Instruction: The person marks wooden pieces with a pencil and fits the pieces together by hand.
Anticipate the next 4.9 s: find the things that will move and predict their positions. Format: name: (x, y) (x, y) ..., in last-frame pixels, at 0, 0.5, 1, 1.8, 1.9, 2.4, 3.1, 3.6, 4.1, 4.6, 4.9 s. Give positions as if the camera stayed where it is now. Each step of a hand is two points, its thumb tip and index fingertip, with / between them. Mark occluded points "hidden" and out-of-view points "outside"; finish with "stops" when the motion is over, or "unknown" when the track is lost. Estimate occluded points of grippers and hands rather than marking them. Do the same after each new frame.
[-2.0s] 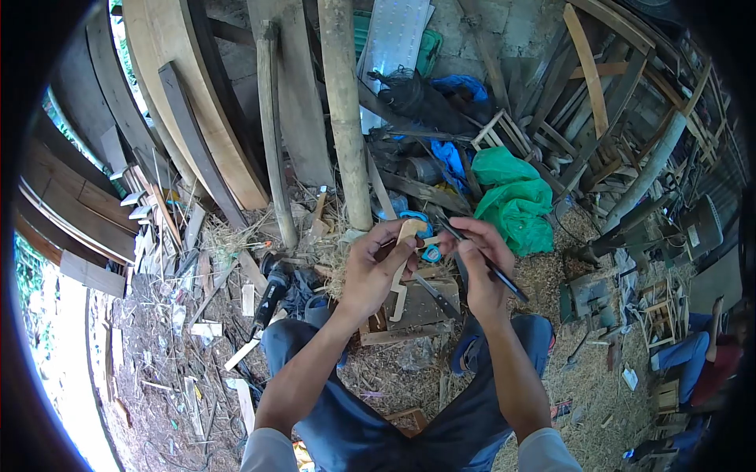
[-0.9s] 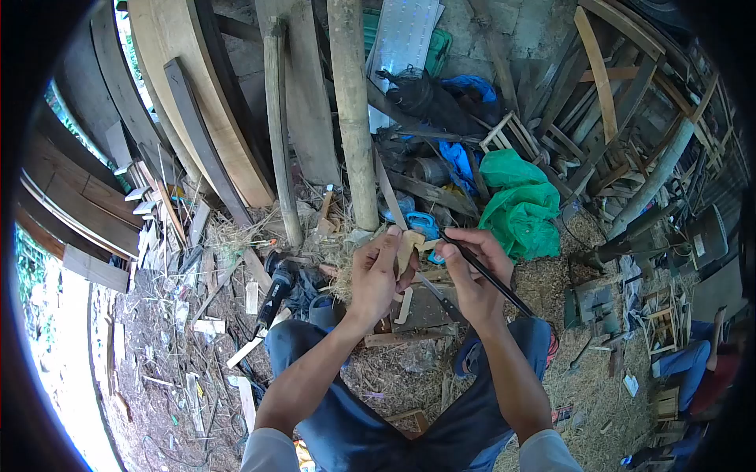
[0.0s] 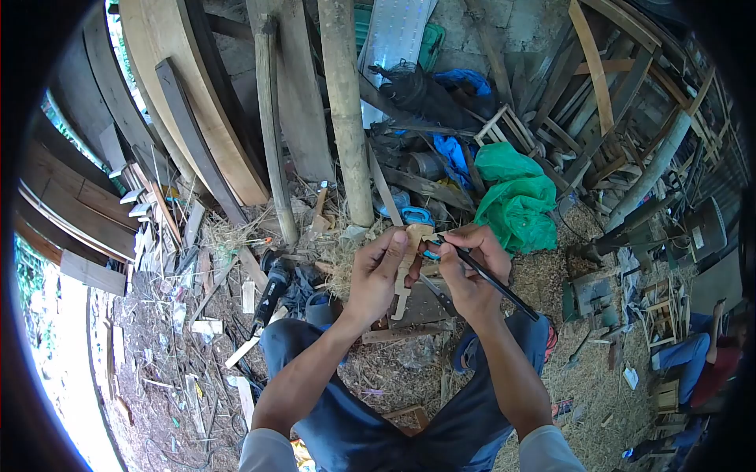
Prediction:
black pencil: (487, 278) (484, 278) (484, 277) (483, 277) (483, 277) (482, 278) (482, 277) (469, 277) (477, 270) (474, 282) (474, 282)
light wooden piece with curved end: (409, 256) (408, 259) (408, 258) (407, 259) (408, 259) (408, 258) (407, 259) (380, 227) (380, 213) (385, 216) (386, 217)
left hand: (403, 232)/(427, 244) (404, 234)/(426, 249) (404, 234)/(425, 247) (405, 234)/(425, 249) (405, 233)/(425, 249) (404, 233)/(424, 249) (404, 235)/(426, 246) (370, 214)/(382, 204) (391, 228)/(376, 202) (399, 234)/(378, 209) (399, 235)/(379, 206)
right hand: (442, 247)/(452, 241) (440, 250)/(445, 245) (438, 250)/(446, 241) (438, 249)/(447, 242) (437, 250)/(446, 244) (437, 250)/(447, 245) (438, 249)/(447, 245) (424, 253)/(430, 242) (437, 246)/(443, 233) (430, 254)/(440, 247) (433, 253)/(440, 247)

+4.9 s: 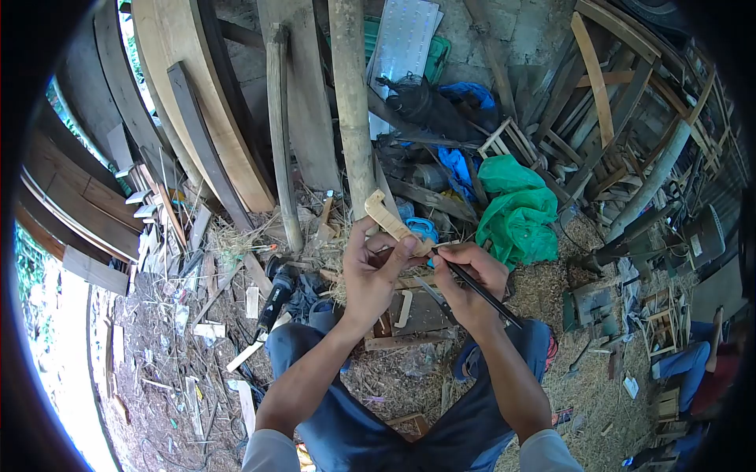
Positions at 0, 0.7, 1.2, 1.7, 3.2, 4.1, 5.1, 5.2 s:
black pencil: (477, 288) (477, 289) (478, 289) (478, 289) (479, 286) (468, 255) hidden hidden
light wooden piece with curved end: (396, 225) (397, 225) (397, 225) (397, 225) (397, 225) (426, 253) (425, 308) (424, 309)
left hand: (408, 242)/(389, 215) (409, 242)/(389, 215) (410, 243)/(389, 213) (410, 243)/(391, 213) (410, 243)/(392, 214) (420, 255)/(420, 255) (407, 309)/(405, 305) (400, 310)/(401, 308)
right hand: (439, 260)/(445, 254) (438, 263)/(445, 255) (438, 263)/(446, 255) (438, 262)/(445, 254) (439, 262)/(445, 257) (436, 251)/(430, 250) (427, 315)/(423, 308) (430, 313)/(424, 306)

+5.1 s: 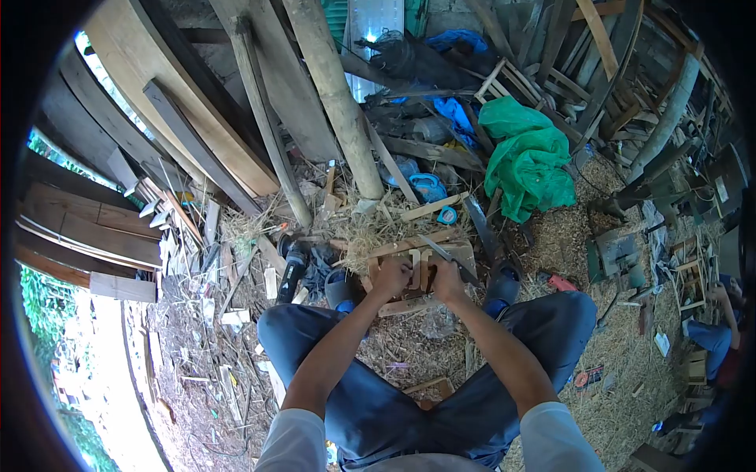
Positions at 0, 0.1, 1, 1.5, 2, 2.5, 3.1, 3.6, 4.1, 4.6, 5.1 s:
black pencil: hidden hidden (443, 257) (442, 237) (463, 232) (443, 250) (467, 239) (471, 238) (484, 213) (490, 214) (471, 225)
light wooden piece with curved end: hidden hidden (381, 276) (385, 236) (387, 217) (372, 195) (375, 202) (366, 196) (405, 198) (395, 183) (386, 187)
left hand: (412, 271)/(410, 267) (405, 272)/(406, 270) (375, 272)/(377, 259) (371, 217)/(373, 198) (370, 207)/(363, 190) (364, 190)/(359, 165) (323, 182)/(338, 171) (332, 176)/(359, 167) (391, 207)/(402, 200) (361, 187)/(369, 175) (388, 198)/(393, 193)
right hand: (433, 275)/(428, 268) (435, 272)/(429, 266) (432, 253)/(430, 248) (400, 235)/(396, 227) (406, 239)/(409, 221) (404, 216)/(404, 196) (402, 224)/(411, 189) (400, 240)/(402, 210) (430, 190)/(433, 171) (434, 192)/(443, 177) (411, 214)/(418, 196)

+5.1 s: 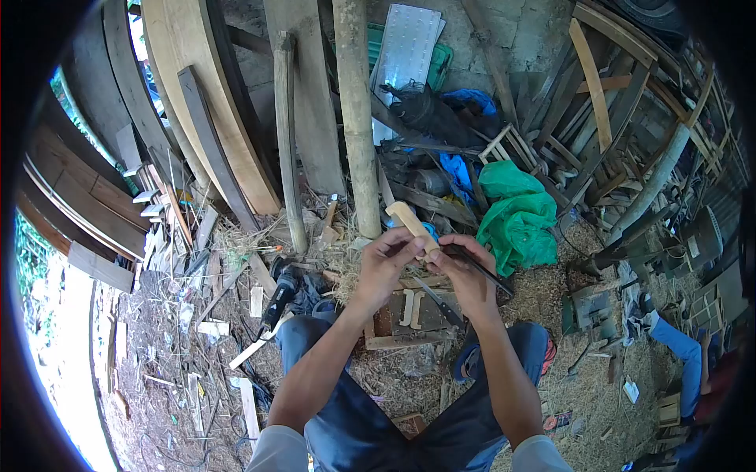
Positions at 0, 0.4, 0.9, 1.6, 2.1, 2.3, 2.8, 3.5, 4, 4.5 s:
black pencil: (482, 269) (482, 262) (487, 294) (442, 298) (446, 311) (463, 311) (469, 324) (440, 289) (426, 276) (411, 289)
light wooden piece with curved end: (417, 309) (417, 309) (417, 309) (386, 299) hidden hidden hidden (383, 307) (385, 310) (375, 291)
light wooden piece with curved end: (415, 229) (417, 245) (448, 294) (414, 311) (421, 306) (413, 308) stops
left hand: (418, 239)/(420, 235) (395, 236)/(396, 234) (425, 310)/(408, 299) (387, 310)/(379, 300) (400, 321)/(407, 302) (398, 318)/(405, 299) (386, 305)/(388, 290) (370, 304)/(366, 292) (381, 301)/(377, 294) (365, 274)/(366, 273)
right hand: (436, 255)/(441, 241) (442, 257)/(445, 244) (469, 293)/(471, 287) (429, 299)/(429, 290) (439, 303)/(438, 295) (458, 305)/(454, 297) (460, 326)/(470, 335) (422, 295)/(423, 299) (422, 289)/(421, 291) (422, 305)/(425, 295)

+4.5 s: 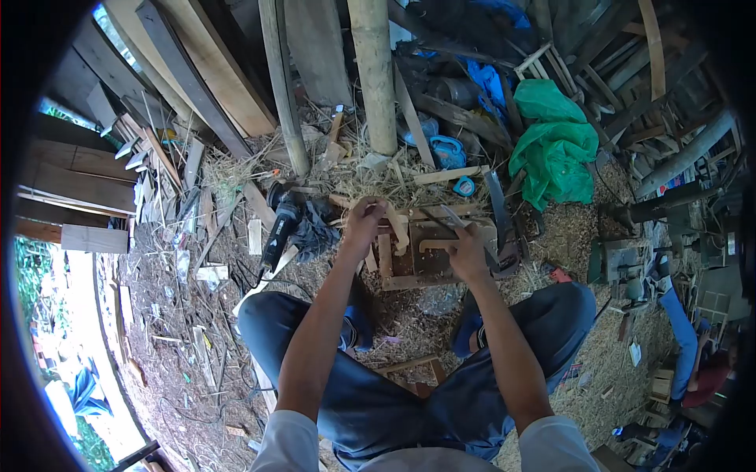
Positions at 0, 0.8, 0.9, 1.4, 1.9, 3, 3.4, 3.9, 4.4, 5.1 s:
black pencil: (441, 222) (486, 180) (481, 170) (506, 154) (562, 168) (562, 177) (522, 161) (538, 169) (524, 184) (496, 202)
light wooden piece with curved end: (397, 227) (391, 192) (392, 190) (437, 161) (520, 168) (478, 165) (488, 183) (475, 184) (474, 181) (457, 164)
light wooden piece with curved end: (437, 244) (451, 183) (445, 177) (452, 195) (487, 183) (488, 151) (479, 146) (486, 155) (478, 158) (477, 165)
left hand: (384, 205)/(384, 202) (390, 171)/(408, 155) (386, 167)/(401, 153) (427, 166)/(425, 149) (485, 128)/(492, 137) (467, 153)/(460, 129) (480, 164)/(468, 140) (457, 157)/(454, 137) (456, 167)/(445, 135) (468, 181)/(463, 130)
right hand: (453, 244)/(456, 231) (470, 204)/(469, 199) (462, 201)/(461, 196) (485, 198)/(487, 162) (541, 201)/(534, 180) (542, 178)/(532, 167) (509, 191)/(497, 186) (520, 187)/(508, 185) (510, 196)/(507, 193) (505, 215)/(517, 175)

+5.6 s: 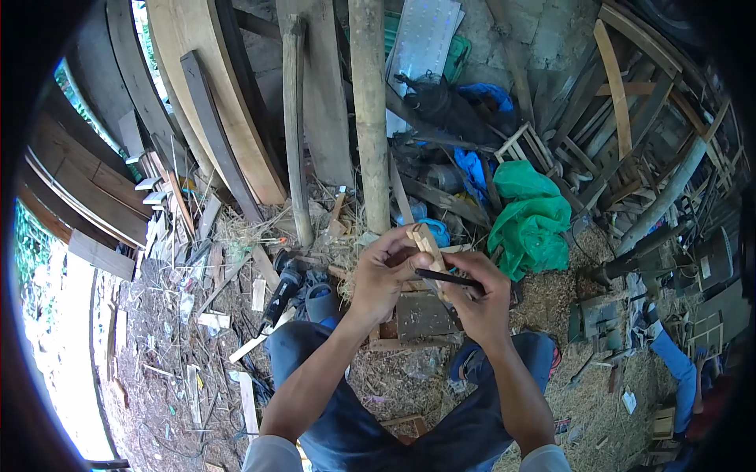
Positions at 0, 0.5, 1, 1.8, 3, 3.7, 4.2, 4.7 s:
black pencil: (449, 278) (444, 273) (499, 263) (536, 254) (542, 254) (529, 272) (531, 279) (531, 278)
light wooden piece with curved end: (423, 249) (419, 246) (412, 244) (439, 246) (441, 246) (432, 240) (437, 239) (438, 242)
light wooden piece with curved end: (432, 247) (430, 241) (418, 232) (443, 233) stops
left hand: (426, 257)/(421, 227) (427, 259)/(427, 246) (399, 235)/(403, 226) (411, 254)/(399, 232) (412, 253)/(402, 236) (400, 245)/(392, 237) (401, 244)/(393, 241) (399, 246)/(395, 245)
right hand: (446, 283)/(449, 256) (445, 276)/(452, 250) (468, 262)/(455, 254) (487, 251)/(470, 242) (489, 250)/(483, 238) (463, 269)/(477, 241) (472, 262)/(480, 253) (476, 258)/(481, 256)

